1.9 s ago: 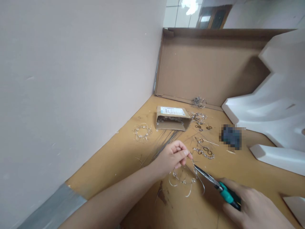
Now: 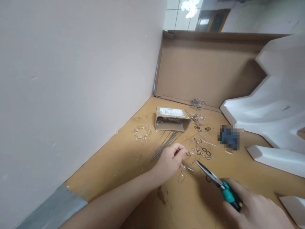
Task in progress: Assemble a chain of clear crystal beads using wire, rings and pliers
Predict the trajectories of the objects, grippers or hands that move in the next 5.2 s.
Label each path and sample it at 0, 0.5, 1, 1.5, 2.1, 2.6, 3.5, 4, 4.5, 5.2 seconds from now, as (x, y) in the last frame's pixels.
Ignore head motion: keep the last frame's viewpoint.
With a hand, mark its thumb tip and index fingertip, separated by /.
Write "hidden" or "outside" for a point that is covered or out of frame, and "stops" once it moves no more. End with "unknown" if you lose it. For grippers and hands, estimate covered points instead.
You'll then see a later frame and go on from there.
green-handled needle-nose pliers: hidden (216, 182) (214, 182) (212, 181) (225, 173) (217, 171) (218, 171) (215, 172) (213, 174) (221, 180)
wire chain of clear crystal beads: (187, 169) (187, 167) (185, 170) (184, 170) (189, 174) (191, 174) (193, 179) (195, 185) (194, 187) (190, 166)
left hand: (186, 150)/(186, 155) (188, 153)/(190, 158) (188, 155)/(191, 158) (189, 151)/(186, 159) (187, 150)/(188, 160) (189, 153)/(190, 164) (193, 164)/(192, 167) (194, 172)/(193, 174) (196, 173)/(194, 175) (188, 157)/(188, 163)

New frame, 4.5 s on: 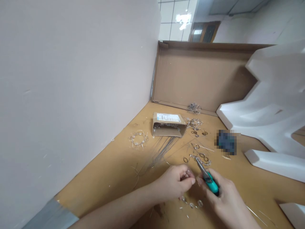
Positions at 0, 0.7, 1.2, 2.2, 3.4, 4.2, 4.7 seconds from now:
green-handled needle-nose pliers: (210, 181) (219, 187) (222, 178) (233, 197) (222, 189) (219, 189) (219, 190)
wire chain of clear crystal beads: (192, 197) (187, 174) (193, 183) (190, 180) stops
left hand: (193, 181)/(192, 183) (184, 164)/(185, 170) (190, 171)/(190, 177) (192, 167)/(187, 171) (187, 160)/(189, 170) (187, 160)/(183, 175) (185, 161)/(184, 175)
right hand: (199, 179)/(204, 189) (210, 187)/(210, 183) (206, 177)/(207, 172) (231, 200)/(229, 196) (223, 188)/(221, 183) (225, 190)/(225, 194) (231, 193)/(229, 200)

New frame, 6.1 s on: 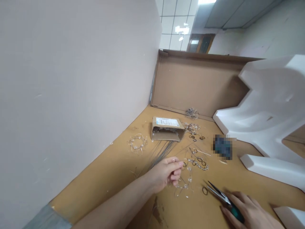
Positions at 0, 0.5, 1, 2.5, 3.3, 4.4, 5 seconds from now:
wire chain of clear crystal beads: (183, 181) (189, 187) (190, 185) (185, 188) (187, 185) stops
left hand: (186, 162)/(180, 168) (186, 167)/(182, 172) (189, 166)/(186, 173) (187, 168)/(191, 170) (188, 162)/(191, 167) (191, 179)/(190, 167) (189, 172)/(185, 170)

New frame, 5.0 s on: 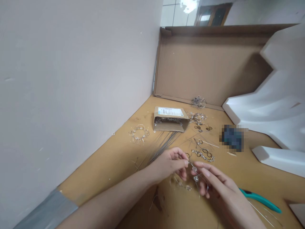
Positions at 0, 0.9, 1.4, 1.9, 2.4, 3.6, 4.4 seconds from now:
wire chain of clear crystal beads: (188, 177) (189, 178) (202, 172) (201, 172) (200, 185) (198, 177) (193, 171)
left hand: (192, 165)/(188, 162) (180, 146)/(195, 157) (195, 167)/(190, 167) (196, 167)/(190, 168) (199, 173)/(194, 174) (199, 170)/(195, 172) (189, 157)/(185, 159)
right hand: (201, 169)/(192, 168) (200, 172)/(195, 163) (218, 164)/(216, 157) (219, 164)/(215, 157) (208, 175)/(197, 176) (203, 170)/(201, 167) (210, 167)/(200, 161)

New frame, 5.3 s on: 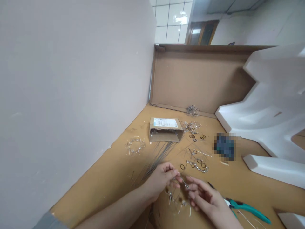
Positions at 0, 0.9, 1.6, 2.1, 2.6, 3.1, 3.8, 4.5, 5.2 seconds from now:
wire chain of clear crystal beads: (180, 193) (176, 188) (174, 179) (175, 182) (176, 185) (180, 186) (178, 190) (179, 196) (178, 202)
left hand: (182, 169)/(177, 173) (169, 163)/(172, 164) (171, 166)/(174, 169) (173, 168)/(175, 172) (181, 170)/(174, 167) (179, 169)/(176, 173) (180, 172)/(178, 177) (180, 178)/(181, 186) (181, 179)/(179, 183)
right hand: (191, 189)/(186, 179) (207, 167)/(202, 165) (191, 144)/(192, 139) (195, 139)/(194, 136) (171, 162)/(171, 159) (202, 142)/(203, 139) (226, 159)/(221, 156) (204, 172)/(202, 171) (182, 181)/(184, 189)

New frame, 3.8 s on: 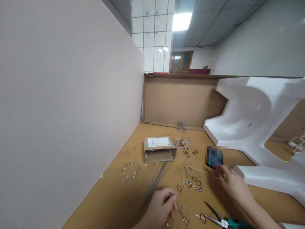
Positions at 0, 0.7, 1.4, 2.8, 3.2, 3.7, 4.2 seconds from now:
wire chain of clear crystal beads: (179, 218) (180, 225) outside stops
left hand: (178, 195)/(177, 201) (179, 203)/(181, 213) (180, 204)/(179, 208) (183, 207)/(181, 208) (188, 213)/(183, 211) (184, 211)/(183, 212) (181, 216)/(181, 215)
right hand: (219, 173)/(215, 170) (201, 191)/(199, 191) (181, 206)/(184, 215) (187, 209)/(188, 215) (184, 214)/(186, 206) (211, 215)/(208, 207) (190, 216)/(183, 214)

